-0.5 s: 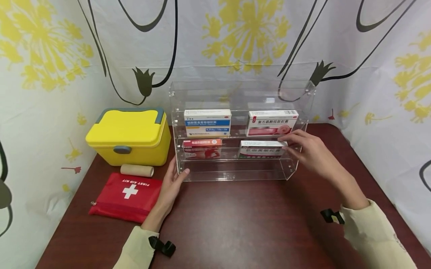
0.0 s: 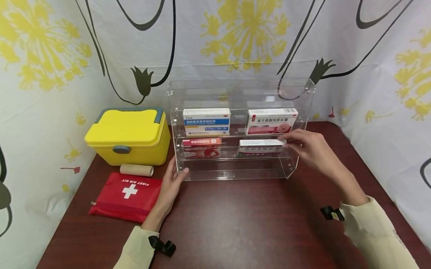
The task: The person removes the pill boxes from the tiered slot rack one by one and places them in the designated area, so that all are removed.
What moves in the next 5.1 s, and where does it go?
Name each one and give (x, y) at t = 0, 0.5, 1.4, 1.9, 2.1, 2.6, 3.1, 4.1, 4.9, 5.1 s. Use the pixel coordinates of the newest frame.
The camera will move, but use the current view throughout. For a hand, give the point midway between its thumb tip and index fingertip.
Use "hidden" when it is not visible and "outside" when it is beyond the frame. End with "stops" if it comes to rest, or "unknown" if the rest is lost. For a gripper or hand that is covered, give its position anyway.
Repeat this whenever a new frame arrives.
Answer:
white and green pill box: (261, 148) (263, 143) (273, 137) (270, 169) (266, 186) (262, 202) (263, 199) (262, 199) stops
right hand: (287, 143) (290, 137) (305, 130) (300, 159) (292, 176) (284, 189) (281, 186) (280, 186) (258, 162) (243, 151)

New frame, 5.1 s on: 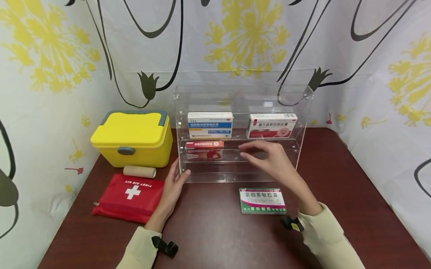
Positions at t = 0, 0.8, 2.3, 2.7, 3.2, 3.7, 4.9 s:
small red pill box: (205, 150) (204, 150) (205, 149) (208, 139) (206, 151) (211, 191) (212, 200)
right hand: (245, 153) (226, 146) (225, 143) (230, 134) (232, 144) (233, 182) (231, 188)

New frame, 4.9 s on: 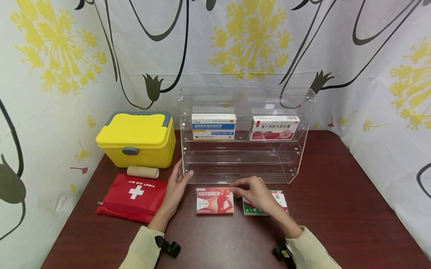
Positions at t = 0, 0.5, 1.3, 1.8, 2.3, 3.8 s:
right hand: (233, 189) (232, 189) (232, 190) (233, 188) (259, 171) (292, 121)

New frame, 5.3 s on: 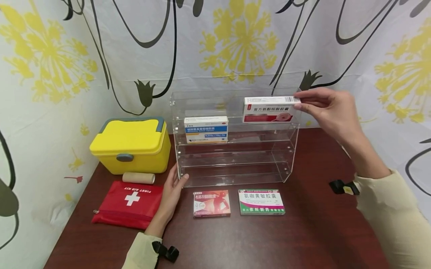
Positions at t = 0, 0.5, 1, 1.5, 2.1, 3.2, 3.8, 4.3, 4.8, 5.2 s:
white and red pill box: (271, 110) (272, 133) (266, 169) (265, 203) (268, 230) (269, 236) stops
right hand: (300, 102) (303, 123) (294, 159) (291, 190) (291, 214) (288, 222) (294, 215) (286, 194) (269, 174) (256, 156)

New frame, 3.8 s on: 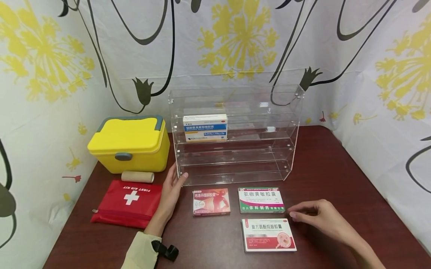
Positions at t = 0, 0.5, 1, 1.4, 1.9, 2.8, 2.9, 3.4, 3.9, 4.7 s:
right hand: (294, 214) (286, 193) (269, 172) (256, 154) (242, 134) (228, 118) (228, 118) (227, 121) (227, 120) (229, 114)

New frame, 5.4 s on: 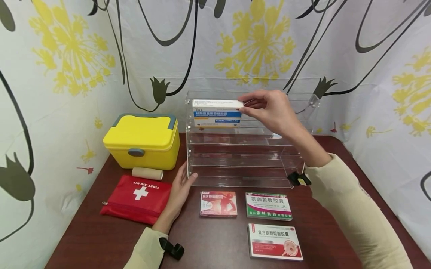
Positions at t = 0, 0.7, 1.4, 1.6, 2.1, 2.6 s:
white and blue pill box: (218, 113) (218, 160) (217, 223) (217, 231) (217, 234) (218, 236)
right hand: (243, 106) (244, 151) (242, 210) (241, 217) (239, 221) (238, 221)

